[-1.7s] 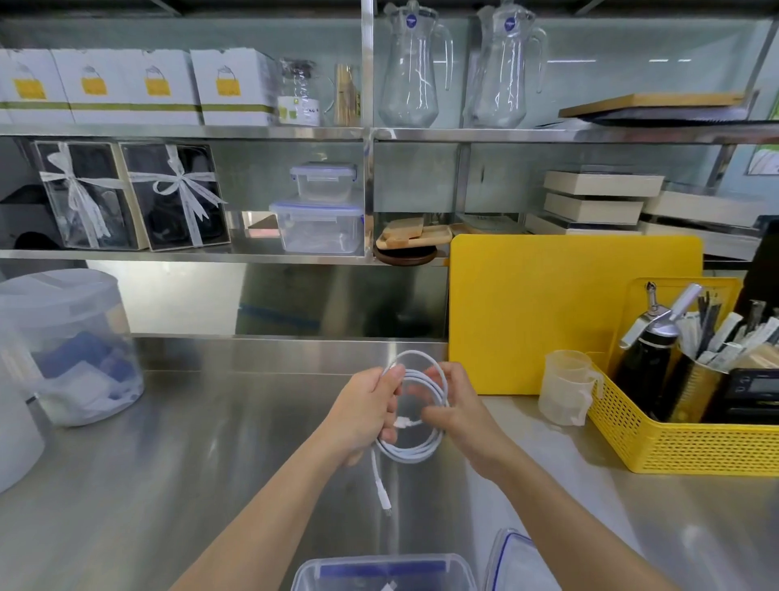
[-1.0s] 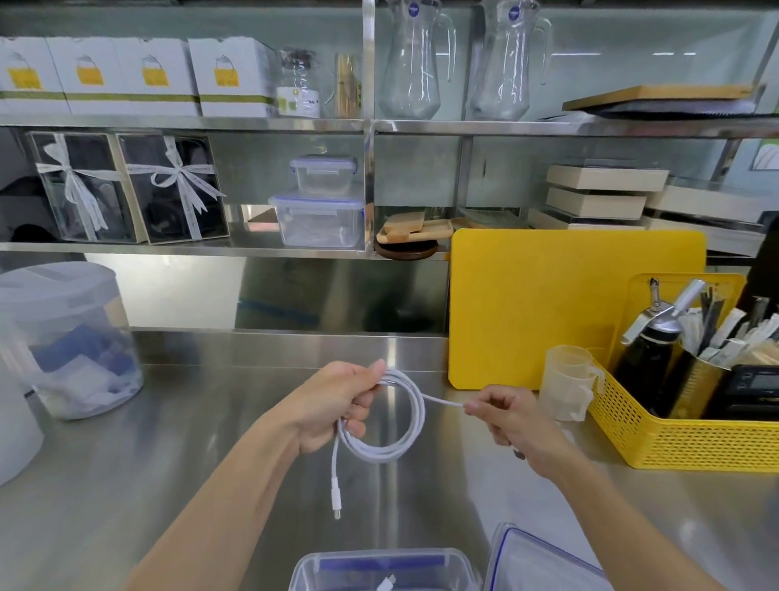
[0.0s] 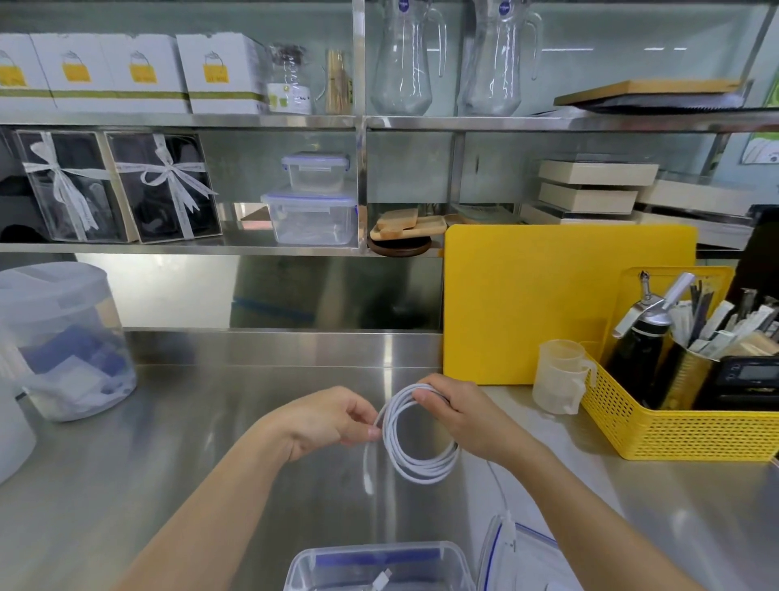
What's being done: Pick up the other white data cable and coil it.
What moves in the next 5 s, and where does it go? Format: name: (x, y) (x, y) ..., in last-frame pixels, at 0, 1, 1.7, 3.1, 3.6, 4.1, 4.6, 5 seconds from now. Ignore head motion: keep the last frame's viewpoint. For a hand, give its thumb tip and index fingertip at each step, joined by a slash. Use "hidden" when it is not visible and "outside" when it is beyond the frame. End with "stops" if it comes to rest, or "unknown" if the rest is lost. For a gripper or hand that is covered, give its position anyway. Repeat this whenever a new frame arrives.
white data cable: (419, 436) (401, 428) (426, 435) (421, 445) (418, 469) (421, 470) (421, 475) (435, 449)
left hand: (383, 432)/(390, 439) (378, 396)/(373, 379) (412, 420)/(391, 443) (406, 436)/(404, 453) (407, 441)/(414, 457) (405, 438)/(407, 463) (402, 440)/(398, 465) (386, 415)/(353, 413)
right hand: (412, 387)/(408, 402) (395, 390)/(392, 390) (425, 394)/(418, 395) (435, 425)/(431, 428) (425, 443)/(412, 424) (435, 424)/(440, 429) (424, 423)/(415, 431) (453, 406)/(442, 426)

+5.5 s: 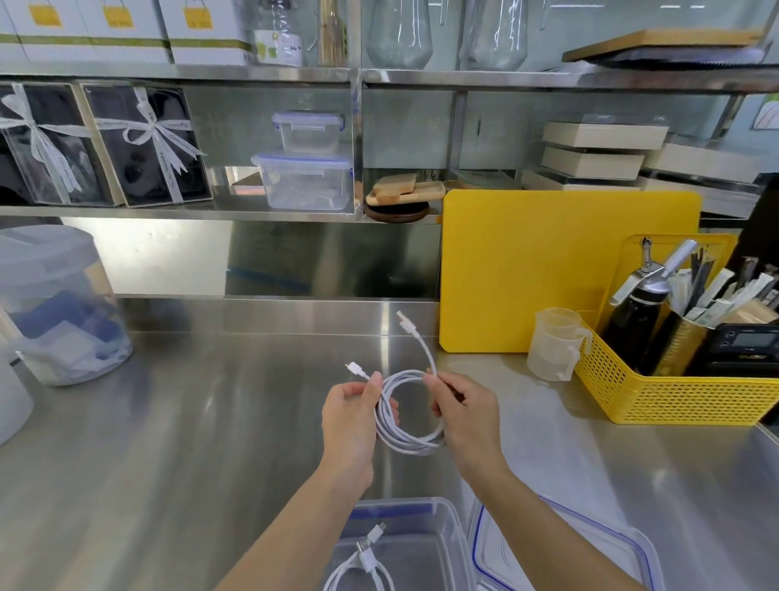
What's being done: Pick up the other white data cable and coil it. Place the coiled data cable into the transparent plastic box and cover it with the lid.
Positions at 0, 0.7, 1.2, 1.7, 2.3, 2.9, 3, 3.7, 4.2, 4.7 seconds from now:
white data cable: (409, 412) (399, 438) (402, 535) (417, 582) outside (397, 571) (397, 570) (409, 566) stops
white data cable, smaller coil: (360, 570) (360, 570) (360, 570) (360, 570) outside outside outside (337, 585) stops
clear lid with blue trim: (572, 551) (572, 551) (572, 551) (572, 551) (572, 551) (572, 551) (572, 551) (572, 551) (546, 562) (505, 456)
left hand: (376, 375)/(378, 386) (386, 425)/(397, 404) (389, 524)/(373, 491) (398, 558)/(388, 541) (341, 555)/(342, 523) (329, 566)/(345, 521) (330, 556)/(346, 520) (441, 452)/(421, 432) (537, 493)/(481, 473) (456, 432)/(456, 418)
right hand: (427, 375)/(418, 380) (408, 414)/(411, 405) (410, 503)/(422, 491) (432, 535)/(437, 521) (410, 562)/(413, 559) outside/(397, 586) outside/(395, 587) (454, 504)/(460, 495) (595, 535)/(647, 535) (608, 471)/(610, 444)

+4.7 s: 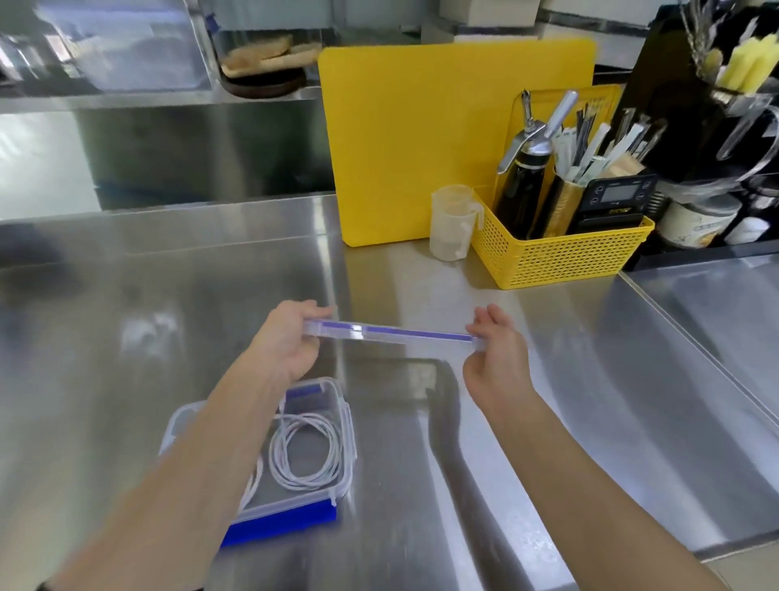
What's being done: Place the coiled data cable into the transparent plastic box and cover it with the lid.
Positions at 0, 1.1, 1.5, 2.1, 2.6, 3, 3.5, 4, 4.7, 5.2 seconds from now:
clear lid with blue trim: (392, 333) (273, 430) (282, 417) (284, 408) (283, 409) (286, 415) stops
transparent plastic box with blue latches: (274, 461) (274, 461) (274, 461) (261, 456) (261, 455) (263, 456) (265, 449) stops
left hand: (329, 317)/(332, 304) (202, 444)/(187, 416) (198, 420)/(201, 425) (204, 417)/(205, 430) (199, 421)/(197, 446) (214, 441)/(198, 442) (216, 393)/(227, 408) (225, 396)/(222, 381) (269, 506)/(287, 449) (288, 494)/(282, 457)
right hand: (467, 327)/(475, 304) (299, 433)/(328, 382) (308, 415)/(325, 388) (305, 406)/(332, 374) (302, 406)/(325, 374) (305, 417)/(324, 385) (311, 354)/(306, 377) (287, 376)/(292, 363) (277, 392)/(285, 362) (249, 391)/(267, 374)

